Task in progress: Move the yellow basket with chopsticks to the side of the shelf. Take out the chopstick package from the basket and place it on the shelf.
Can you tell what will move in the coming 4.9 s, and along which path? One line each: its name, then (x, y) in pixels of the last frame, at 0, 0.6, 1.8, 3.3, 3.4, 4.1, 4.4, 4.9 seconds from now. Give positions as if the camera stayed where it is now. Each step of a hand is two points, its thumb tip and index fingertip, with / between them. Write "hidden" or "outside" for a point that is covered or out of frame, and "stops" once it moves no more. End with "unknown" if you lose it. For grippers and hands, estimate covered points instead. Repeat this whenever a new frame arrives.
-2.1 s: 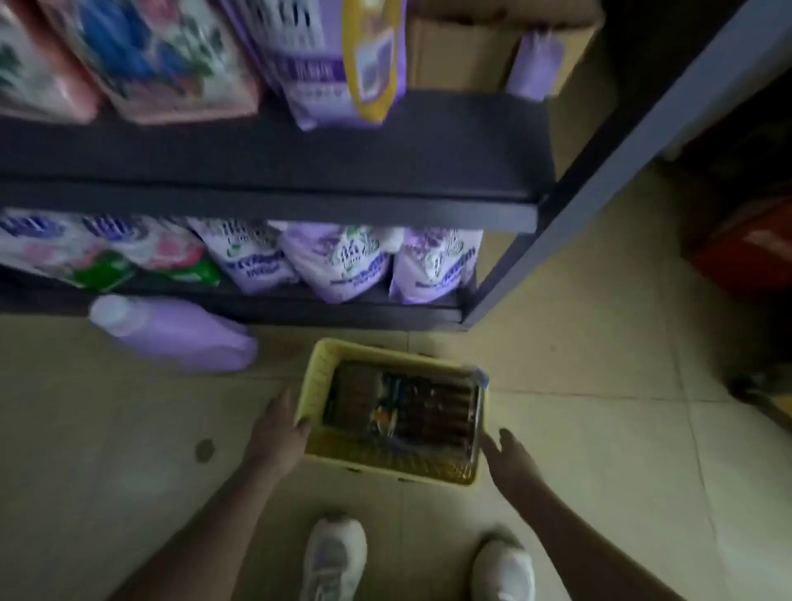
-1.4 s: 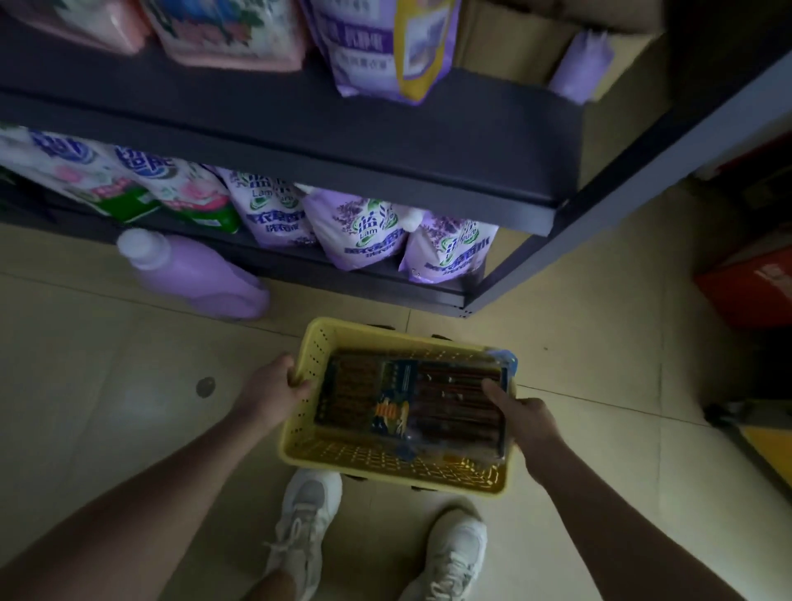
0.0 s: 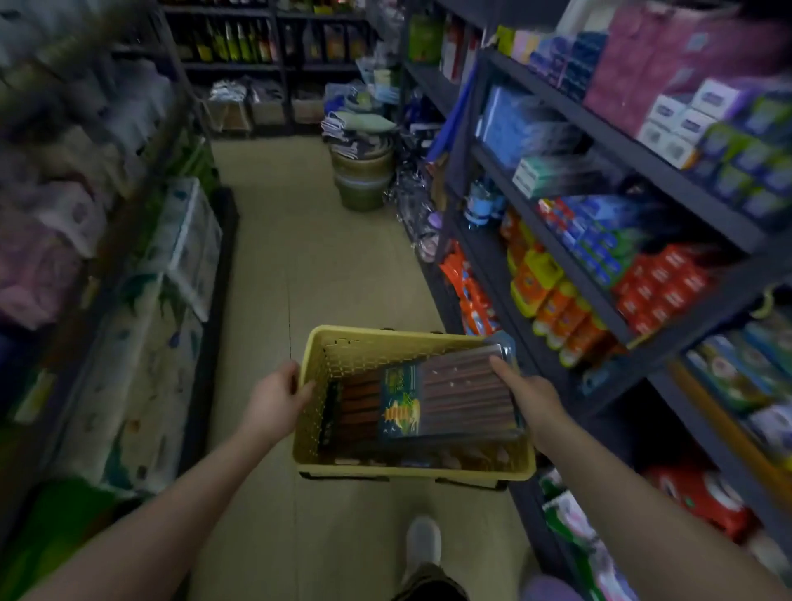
yellow plastic basket: (412, 405) (385, 196) (331, 60) (361, 56) (362, 61) (360, 52) stops
pack of brown chopsticks: (418, 400) (418, 400) (418, 400) (418, 400) (418, 400) (368, 81) (366, 56) (349, 59)
left hand: (314, 384)/(310, 386) (326, 203)/(325, 205) (303, 72)/(301, 74) (357, 70)/(356, 71) (359, 70)/(357, 69) (354, 69)/(358, 70) (362, 54)/(364, 55) (348, 60)/(353, 54)
right hand: (488, 355)/(490, 382) (424, 170)/(434, 202) (357, 61)/(363, 85) (372, 76)/(372, 92) (375, 85)/(374, 106) (360, 84)/(378, 81) (359, 56)/(376, 65) (366, 78)/(376, 82)

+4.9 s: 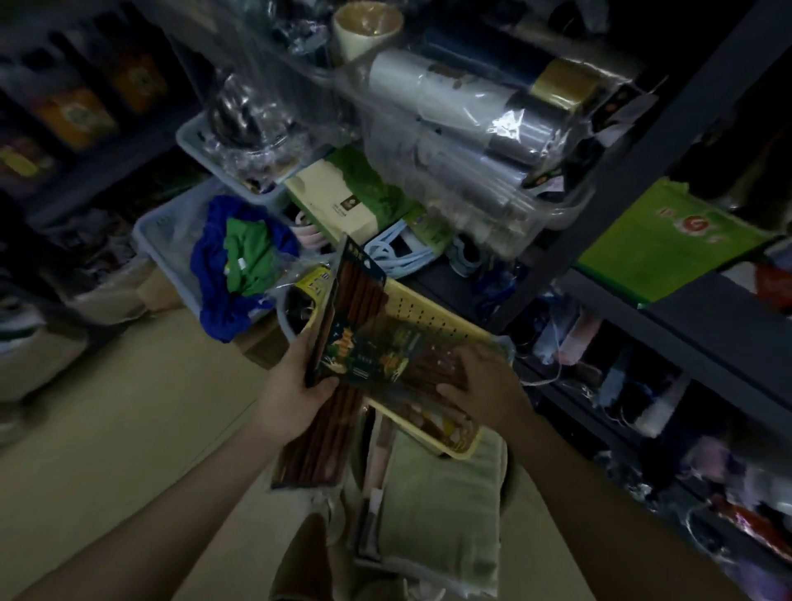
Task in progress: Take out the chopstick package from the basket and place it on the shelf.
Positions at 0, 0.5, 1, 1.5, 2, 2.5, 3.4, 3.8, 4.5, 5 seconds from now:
pack of brown chopsticks: (334, 362) (321, 363) (569, 516) hidden hidden outside (584, 552) outside hidden hidden
pack of brown chopsticks: (415, 362) (416, 367) (655, 482) outside outside outside (567, 578) outside hidden hidden
left hand: (338, 373)/(320, 317) (324, 369)/(322, 330) (492, 469)/(527, 419) unknown
right hand: (434, 382)/(450, 351) (414, 406)/(434, 340) (661, 593)/(731, 527) unknown

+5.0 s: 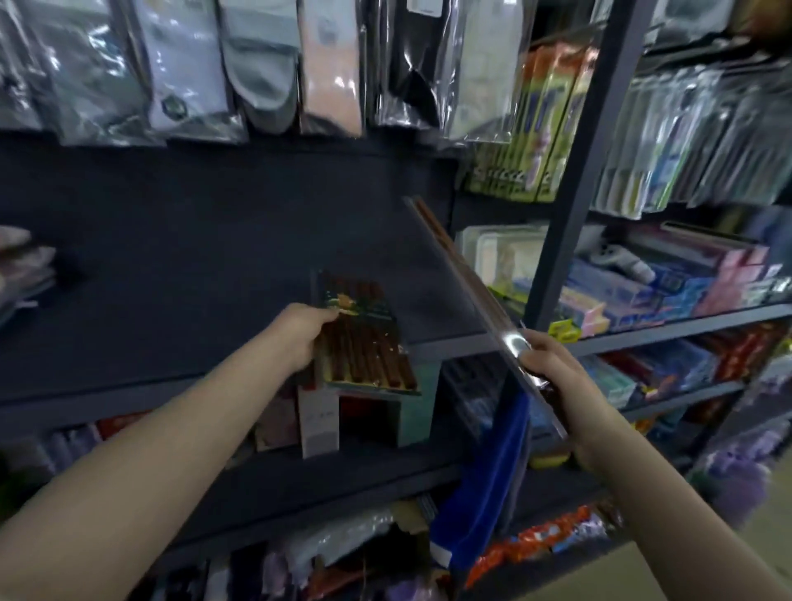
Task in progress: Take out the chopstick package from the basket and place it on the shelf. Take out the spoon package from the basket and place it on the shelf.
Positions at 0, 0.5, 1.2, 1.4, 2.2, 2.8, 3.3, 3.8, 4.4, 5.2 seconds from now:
pack of brown chopsticks: (361, 332) (328, 310) (328, 310) (336, 325) (448, 269) hidden hidden hidden hidden hidden
pack of brown chopsticks: (485, 312) (329, 256) (369, 300) (357, 296) (456, 271) hidden hidden hidden hidden hidden
left hand: (341, 313)/(346, 320) (289, 240)/(302, 247) (321, 297)/(304, 287) (350, 362)/(337, 299) (413, 312)/(411, 289) outside unknown
right hand: (508, 355)/(503, 337) (410, 303)/(405, 255) (400, 294)/(401, 296) (387, 295)/(402, 293) (443, 313)/(450, 291) outside outside outside outside outside

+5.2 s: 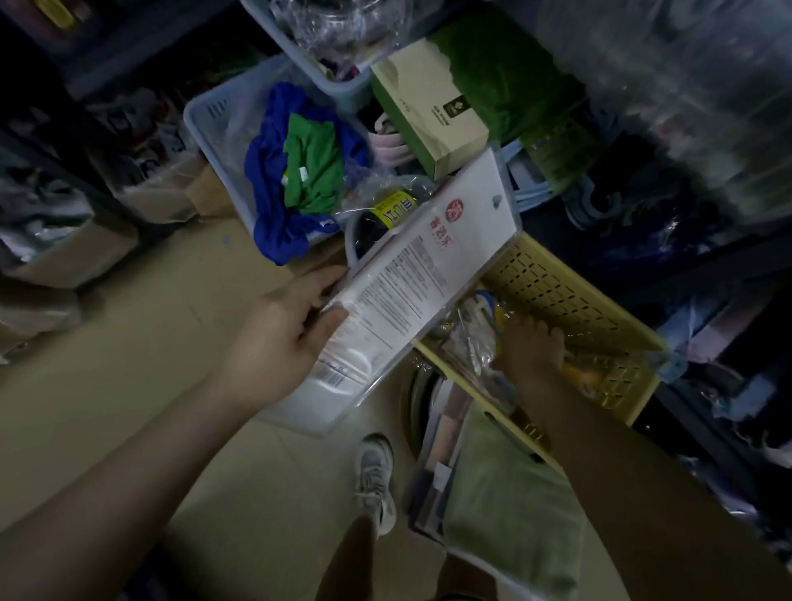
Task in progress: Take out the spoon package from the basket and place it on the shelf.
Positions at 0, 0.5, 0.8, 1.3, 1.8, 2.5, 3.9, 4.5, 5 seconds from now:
pack of brown chopsticks: (394, 291) (415, 280) (458, 283) hidden hidden hidden hidden hidden hidden
spoon in yellow-blue packet: (495, 347) (525, 353) (556, 339) outside hidden hidden hidden hidden hidden
left hand: (345, 306)/(350, 264) (377, 285)/(374, 252) (401, 296)/(399, 252) unknown
right hand: (490, 350)/(514, 321) (489, 369)/(503, 351) (563, 374)/(559, 361) outside unknown

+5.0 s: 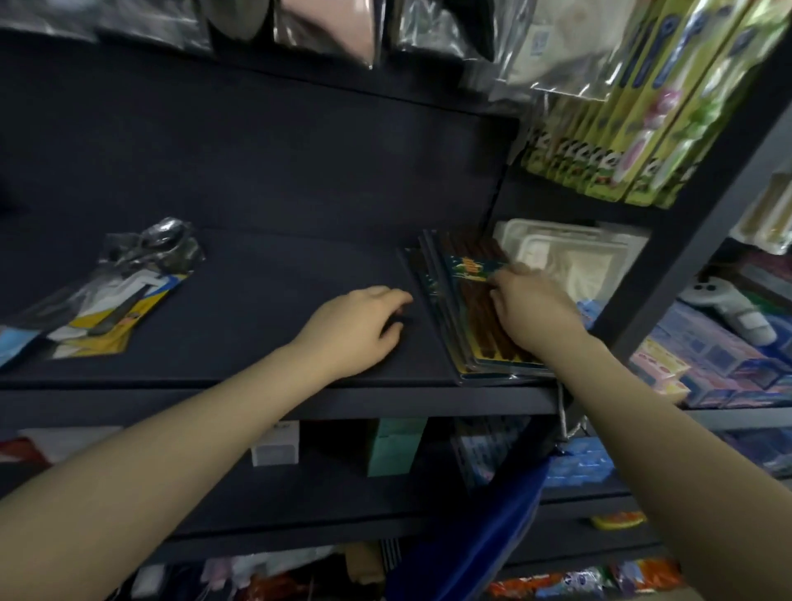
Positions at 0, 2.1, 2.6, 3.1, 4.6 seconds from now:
pack of brown chopsticks: (480, 301) hidden hidden hidden (354, 281)
spoon in yellow-blue packet: hidden outside outside outside (136, 324)
left hand: (404, 315)/(416, 283) outside unknown
right hand: (495, 285)/(495, 276) outside outside outside (125, 280)/(97, 287)

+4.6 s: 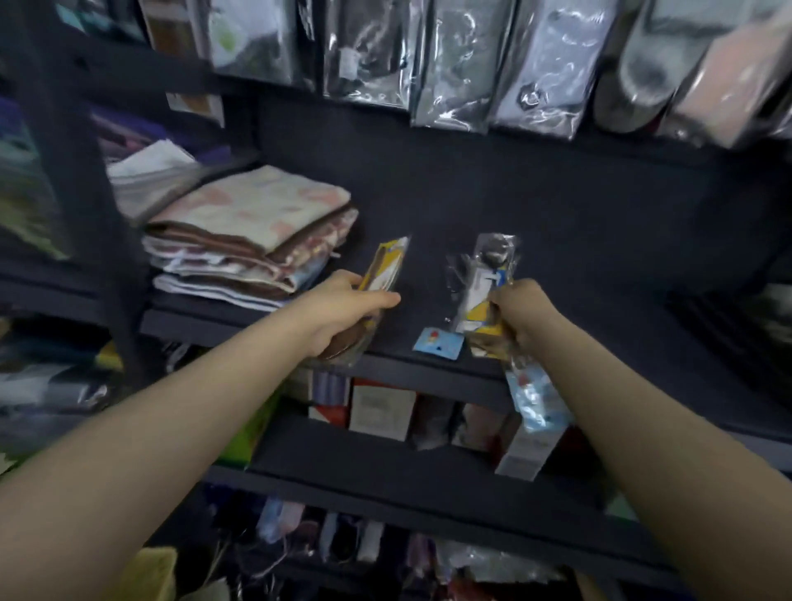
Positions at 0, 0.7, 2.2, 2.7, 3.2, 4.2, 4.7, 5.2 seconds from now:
spoon in yellow-blue packet: (369, 297) (460, 277) hidden hidden hidden hidden hidden hidden
spoon in yellow-blue packet: (517, 341) (500, 307) hidden hidden hidden (491, 274) stops
spoon in yellow-blue packet: hidden hidden outside (120, 599) (111, 578) (403, 295) (422, 299) (412, 320)
spoon in yellow-blue packet: hidden hidden hidden hidden outside (279, 367) (369, 294) (375, 281)
left hand: (400, 293)/(381, 296) (452, 288)/(445, 276) outside unknown
right hand: (491, 305)/(493, 310) (495, 281)/(522, 259) outside (132, 592)/(139, 589) (126, 577)/(133, 572) (411, 320)/(410, 296) (446, 275)/(450, 272) (397, 291)/(384, 295)

